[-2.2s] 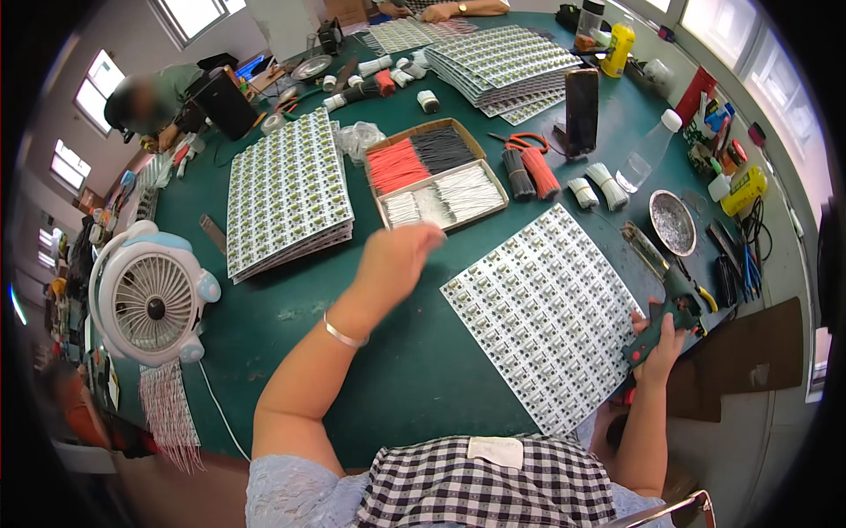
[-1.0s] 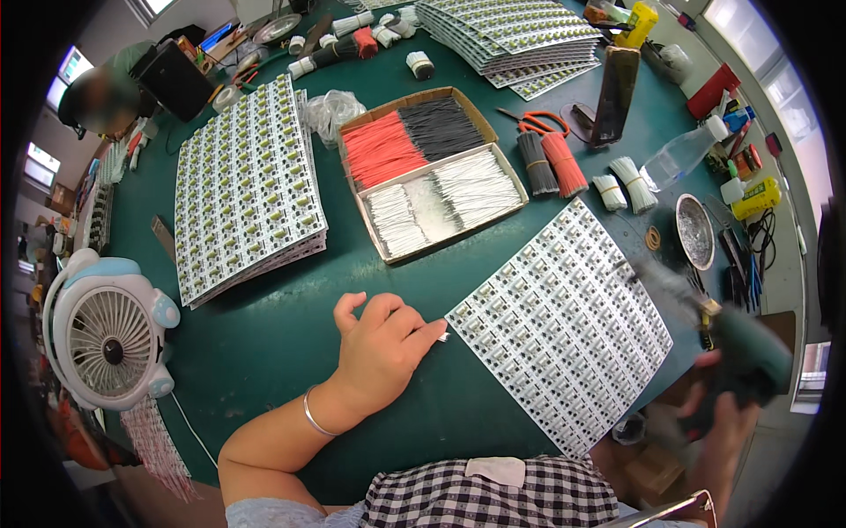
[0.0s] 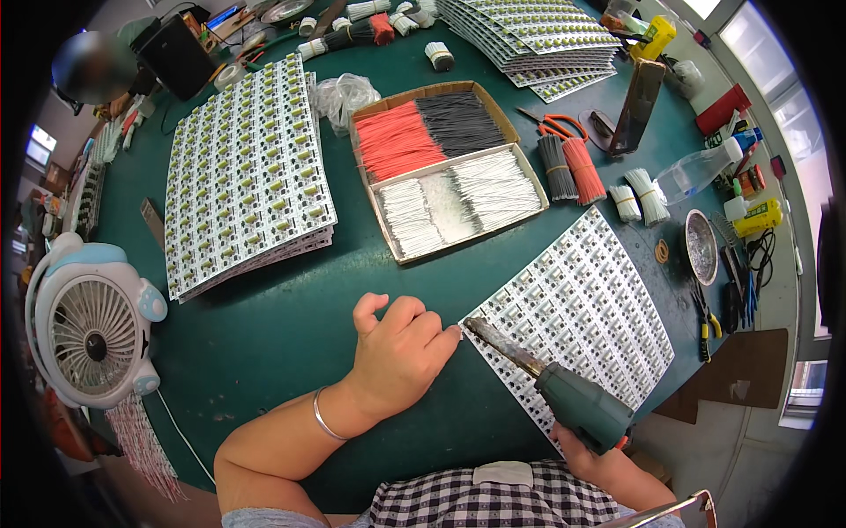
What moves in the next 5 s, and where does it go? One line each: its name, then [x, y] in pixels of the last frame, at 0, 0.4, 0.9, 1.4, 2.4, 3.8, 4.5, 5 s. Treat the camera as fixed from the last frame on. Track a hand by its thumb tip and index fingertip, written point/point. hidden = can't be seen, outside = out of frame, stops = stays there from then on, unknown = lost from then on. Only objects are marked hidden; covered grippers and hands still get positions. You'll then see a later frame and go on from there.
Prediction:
green soldering gun: [566, 393] [557, 393] [587, 396] [571, 397] [597, 394] [554, 409] [566, 411] [559, 412]
small bunch of white wires: [460, 331] [460, 329] [460, 333] [461, 335] [460, 333] [467, 343] stops
left hand: [445, 337]/[448, 339] [444, 337]/[447, 337] [444, 336]/[447, 338] [442, 341]/[453, 339] [442, 340]/[452, 335] [451, 356]/[460, 352] stops
right hand: [548, 442]/[548, 423] [545, 438]/[545, 419] [562, 436]/[559, 417] [553, 441]/[551, 426] [574, 434]/[576, 394] [551, 449]/[550, 431] stops

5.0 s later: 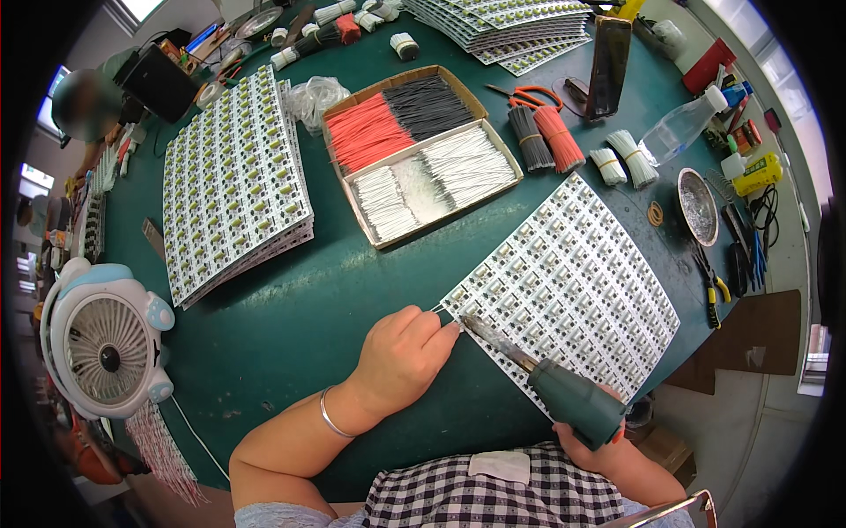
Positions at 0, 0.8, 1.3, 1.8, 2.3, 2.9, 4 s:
green soldering gun: [556, 388] [591, 387] [566, 395] [555, 398] [573, 399] [564, 398] [575, 404]
small bunch of white wires: [459, 325] [456, 325] [467, 336] [468, 337] [468, 337] [470, 337] [479, 348]
left hand: [441, 339]/[451, 333] [443, 343]/[453, 336] [447, 352]/[459, 343] [452, 352]/[461, 344] [453, 351]/[462, 344] [452, 353]/[464, 344] [461, 361]/[472, 356]
right hand: [554, 427]/[550, 410] [572, 427]/[569, 412] [557, 437]/[555, 419] [554, 440]/[551, 417] [561, 443]/[559, 418] [557, 440]/[555, 421] [561, 444]/[563, 426]

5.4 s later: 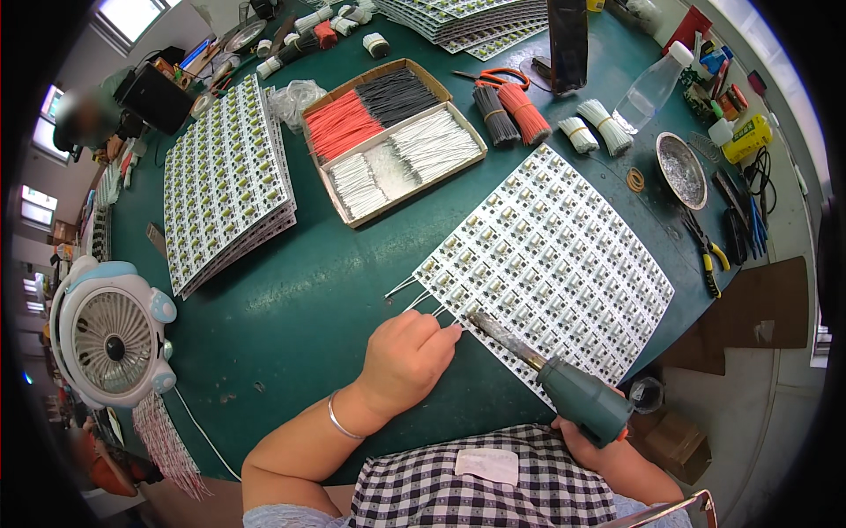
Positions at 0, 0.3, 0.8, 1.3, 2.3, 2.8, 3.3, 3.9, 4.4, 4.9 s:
green soldering gun: [566, 385] [560, 384] [557, 385] [597, 391] [560, 400] [556, 402] [578, 404] [569, 404] [571, 401] [563, 401]
right hand: [554, 430]/[556, 402] [551, 429]/[554, 399] [551, 426]/[549, 400] [573, 434]/[586, 390] [551, 435]/[547, 417] [547, 439]/[548, 414] [553, 434]/[552, 408] [551, 436]/[549, 415] [558, 434]/[555, 429] [550, 436]/[553, 417]

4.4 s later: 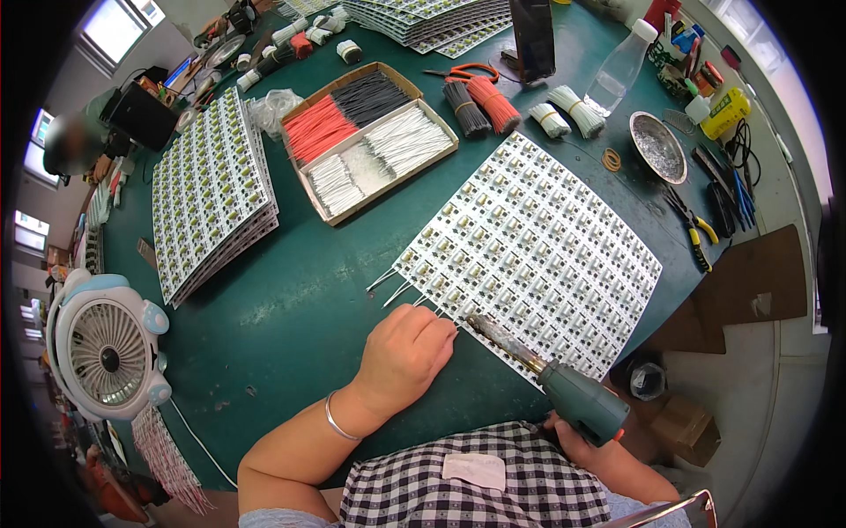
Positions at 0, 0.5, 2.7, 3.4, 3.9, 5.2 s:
green soldering gun: [566, 387] [558, 388] [637, 291] [638, 291] [591, 329] [575, 390]
small bunch of white wires: [455, 325] [454, 324] [402, 297] stops
small bunch of white wires: hidden hidden [342, 173] [373, 272] [501, 375] [460, 338]
left hand: [444, 336]/[448, 333] [443, 339]/[447, 336] [338, 181]/[334, 180] [349, 271]/[361, 265] [498, 385]/[512, 378] [444, 348]/[451, 344]
right hand: [555, 421]/[552, 416] [548, 424]/[549, 404] [626, 317]/[628, 283] [626, 318]/[626, 286] [579, 382]/[566, 326] [568, 425]/[560, 405]

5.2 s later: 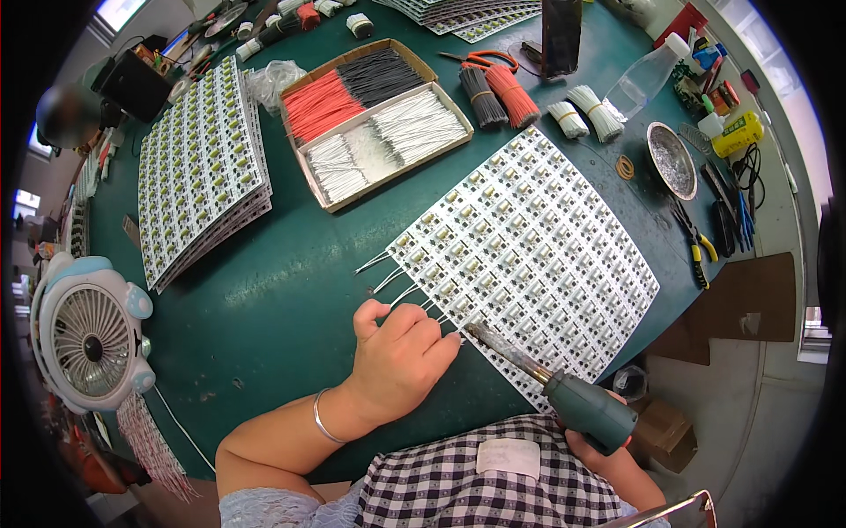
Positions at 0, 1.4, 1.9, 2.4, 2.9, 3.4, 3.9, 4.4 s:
green soldering gun: [570, 396] [574, 394] [564, 397] [578, 397] [594, 401] [569, 404] [558, 405] [597, 404]
small bunch of white wires: [459, 338] [464, 344] [467, 347] [470, 351] [472, 354] [469, 346] stops
right hand: [560, 430]/[554, 410] [562, 429]/[556, 409] [556, 430]/[555, 406] [558, 428]/[556, 403] [578, 437]/[575, 416] [562, 440]/[568, 410] [558, 446]/[555, 423] [579, 440]/[586, 395]

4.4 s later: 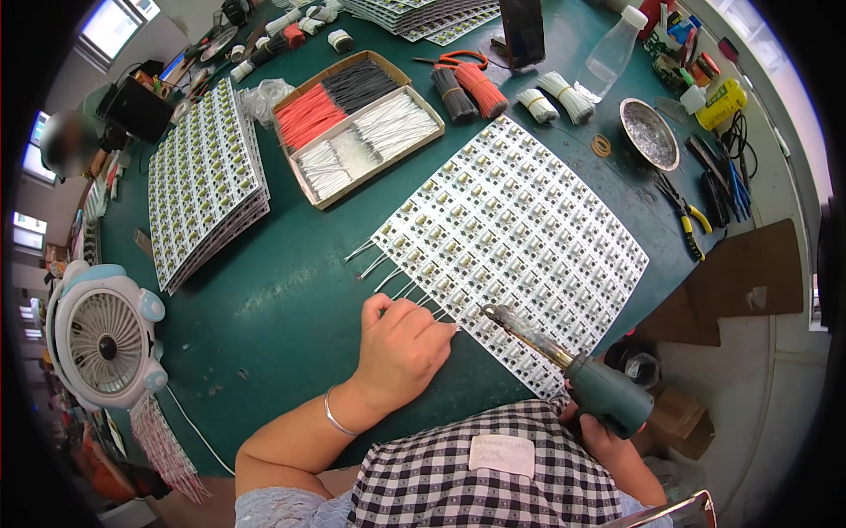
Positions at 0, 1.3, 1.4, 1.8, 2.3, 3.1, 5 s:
green soldering gun: [592, 381] [612, 372] [614, 372] [591, 391] [570, 392] [595, 387] [566, 398]
small bunch of white wires: [455, 326] [454, 329] [448, 329] [470, 338] [471, 339] [474, 343] hidden
left hand: [443, 335]/[447, 335] [439, 335]/[443, 333] [431, 339]/[435, 335] [454, 349]/[462, 347] stops
right hand: [576, 420]/[581, 373] [596, 412]/[598, 365] [603, 409]/[604, 362] [576, 425]/[580, 397] [563, 425]/[576, 391] [584, 420]/[582, 396] [558, 428]/[559, 406]

